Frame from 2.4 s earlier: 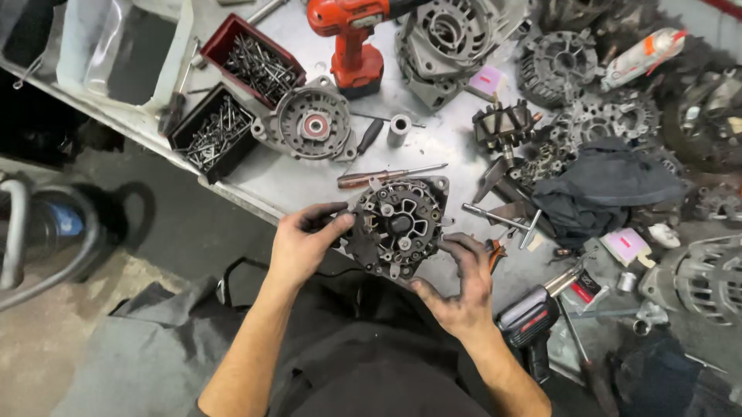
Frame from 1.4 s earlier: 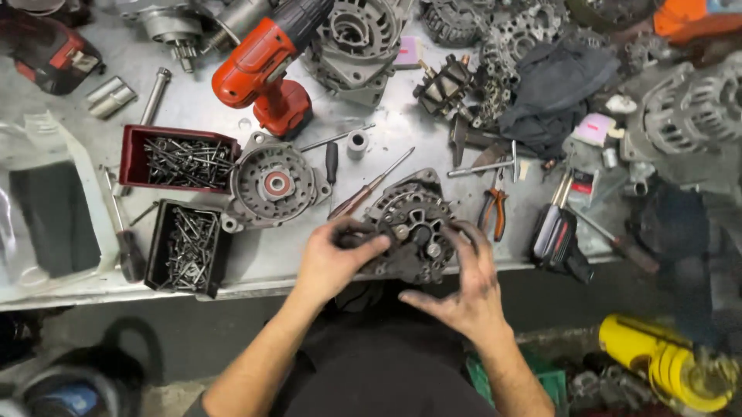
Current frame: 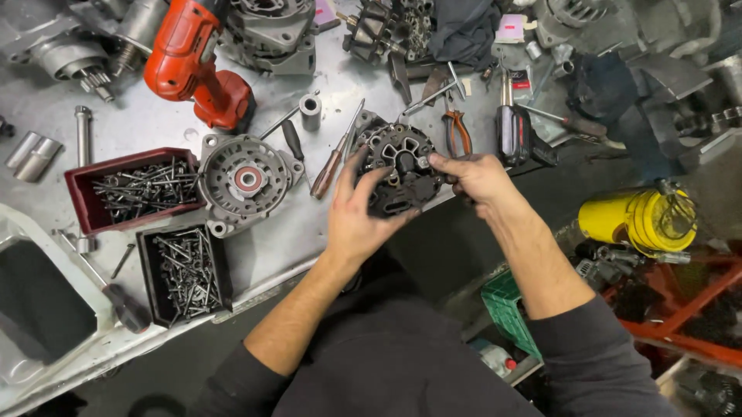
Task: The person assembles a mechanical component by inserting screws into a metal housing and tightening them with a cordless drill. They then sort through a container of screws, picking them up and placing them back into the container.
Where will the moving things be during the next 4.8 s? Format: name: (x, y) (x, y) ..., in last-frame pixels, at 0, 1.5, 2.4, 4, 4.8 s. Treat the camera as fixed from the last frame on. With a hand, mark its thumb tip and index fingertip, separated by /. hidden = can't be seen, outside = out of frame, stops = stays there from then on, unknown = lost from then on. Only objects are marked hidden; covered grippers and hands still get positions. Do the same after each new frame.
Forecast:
alternator with black rear cover: (397, 168) (393, 166) (416, 169) (383, 161) (383, 161)
left hand: (412, 215)/(387, 171) (410, 208)/(378, 163) (419, 227)/(380, 182) (187, 319)/(188, 318) (183, 329)/(182, 328)
right hand: (432, 159)/(438, 173) (428, 203)/(437, 145) (452, 201)/(459, 147) unknown

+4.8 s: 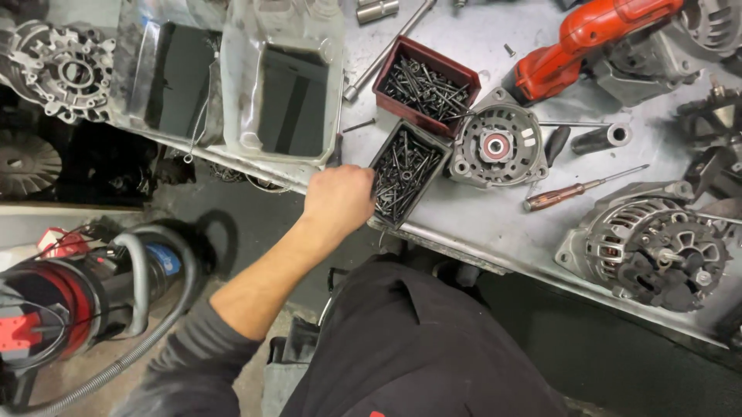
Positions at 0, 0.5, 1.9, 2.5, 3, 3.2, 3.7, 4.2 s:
small metal screw: hidden hidden (471, 273) (500, 287) (468, 281) (457, 284) stops
left hand: (366, 192)/(363, 191) (403, 209)/(405, 204) (397, 180)/(392, 168) (389, 155)/(384, 154) (376, 188)/(382, 185) (372, 180)/(379, 177) (358, 196)/(352, 185) (374, 191)/(362, 183)

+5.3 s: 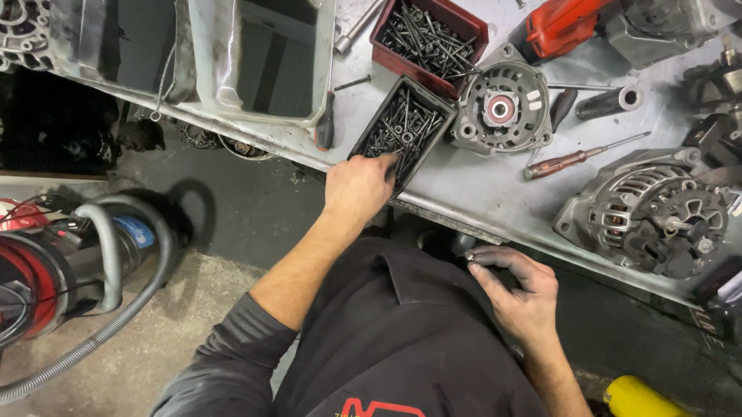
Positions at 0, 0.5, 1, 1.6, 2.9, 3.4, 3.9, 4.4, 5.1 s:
small metal screw: (470, 257) (474, 257) (467, 258) (469, 250) (361, 197) (359, 195) (361, 194) (365, 196) (374, 191)
metal screw: hidden hidden (407, 179) (423, 172) hidden hidden hidden hidden hidden
left hand: (391, 173)/(394, 157) (393, 160)/(385, 147) (408, 183)/(397, 162) (406, 173)/(421, 158) (362, 202)/(361, 199) (358, 200)/(359, 198) (360, 199)/(360, 196) (363, 199)/(361, 197) (371, 200)/(375, 182)
right hand: (474, 265)/(477, 258) (477, 265)/(481, 258) (471, 267)/(475, 257) (477, 259)/(478, 246) (398, 165)/(398, 147) (398, 151)/(409, 137) (392, 156)/(392, 137) (394, 154)/(398, 144) (410, 157)/(411, 160)

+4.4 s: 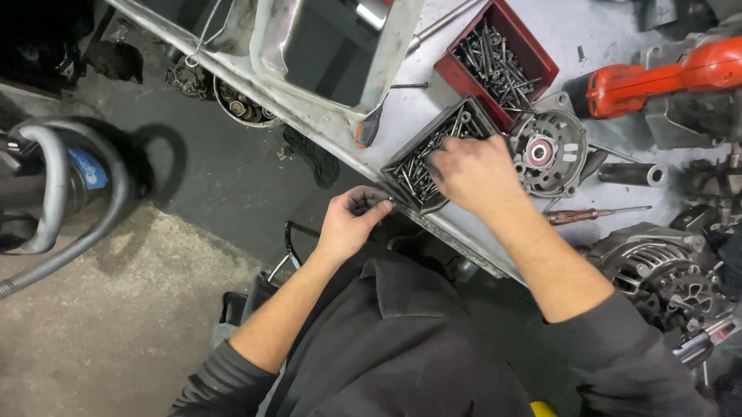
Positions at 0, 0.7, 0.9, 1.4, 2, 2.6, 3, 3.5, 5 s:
alternator with black rear cover: (657, 281) (657, 281) (657, 281) (657, 281) (661, 326) (652, 316) (655, 317) (664, 320) (658, 314)
small metal screw: (391, 202) (411, 203) (450, 214) (571, 310) hidden hidden hidden hidden hidden
short metal screw: hidden (444, 184) (466, 217) (568, 310) (657, 389) (652, 371) (651, 367) (675, 379) (732, 351)
left hand: (388, 204)/(386, 201) (407, 211)/(413, 194) (444, 218)/(450, 205) (564, 310)/(572, 298) (658, 383)/(730, 344) (653, 370)/(714, 336) (650, 370)/(713, 335) (652, 374)/(727, 331) (627, 354)/(692, 306)
right hand: (437, 170)/(444, 161) (457, 180)/(455, 181) (484, 211)/(479, 214) (574, 321)/(562, 317) (671, 409)/(661, 398) (663, 386)/(651, 377) (660, 374)/(653, 374) (683, 389)/(678, 386) outside

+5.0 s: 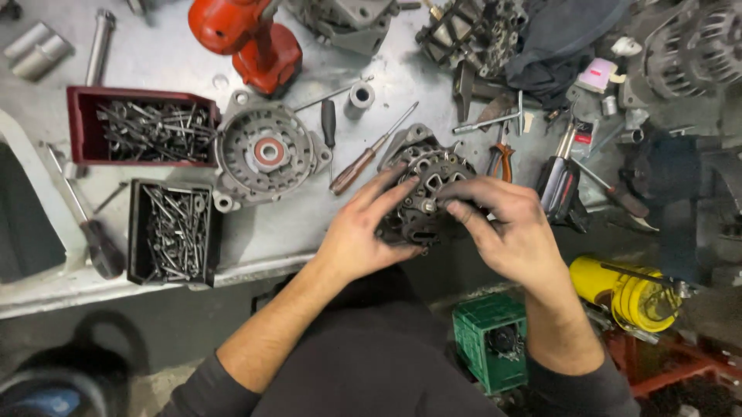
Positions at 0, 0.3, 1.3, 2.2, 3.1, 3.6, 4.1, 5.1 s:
alternator with black rear cover: (423, 191) (420, 189) (423, 195) (444, 163) (431, 198) (436, 196) (430, 191) (422, 186)
orange cordless drill: (246, 32) (246, 32) (246, 32) outside (666, 340) (658, 279) (630, 228) (640, 170)
left hand: (416, 252)/(413, 177) (415, 251)/(412, 177) (410, 255)/(393, 175) outside (400, 239)/(447, 157) (449, 262)/(443, 158) (481, 222)/(442, 164) (477, 200)/(424, 157)
right hand: (454, 202)/(449, 185) (432, 219)/(424, 200) (428, 218)/(429, 166) (455, 282)/(463, 264) (620, 363)/(628, 321) (614, 297)/(606, 278) (610, 260)/(608, 231) (640, 218)/(619, 177)

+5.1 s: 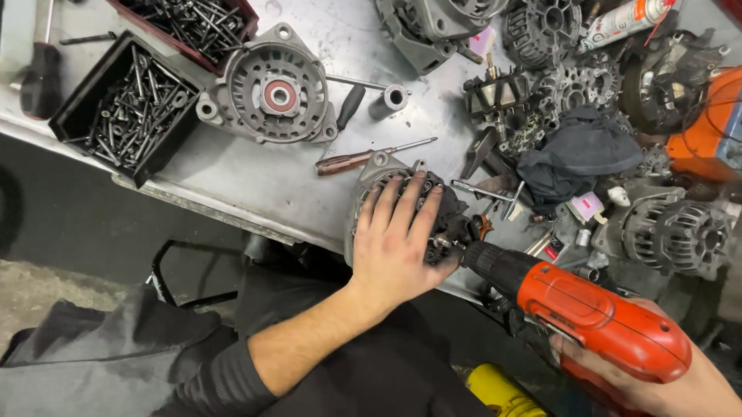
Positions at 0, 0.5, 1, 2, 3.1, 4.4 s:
alternator with black rear cover: (408, 217) (405, 213) (402, 211) (424, 234) (424, 219) (420, 231)
orange cordless drill: (586, 315) (581, 315) (596, 311) (538, 336) (547, 267) (628, 325)
left hand: (453, 256)/(435, 188) (448, 253)/(433, 184) (450, 244)/(428, 176) (463, 281)/(469, 206) (481, 254)/(444, 205) (449, 301)/(463, 240)
right hand: (567, 356)/(566, 312) (565, 331)/(539, 293) (642, 333)/(602, 256) (559, 371)/(552, 309) (564, 306)/(555, 273) (595, 375)/(563, 317)

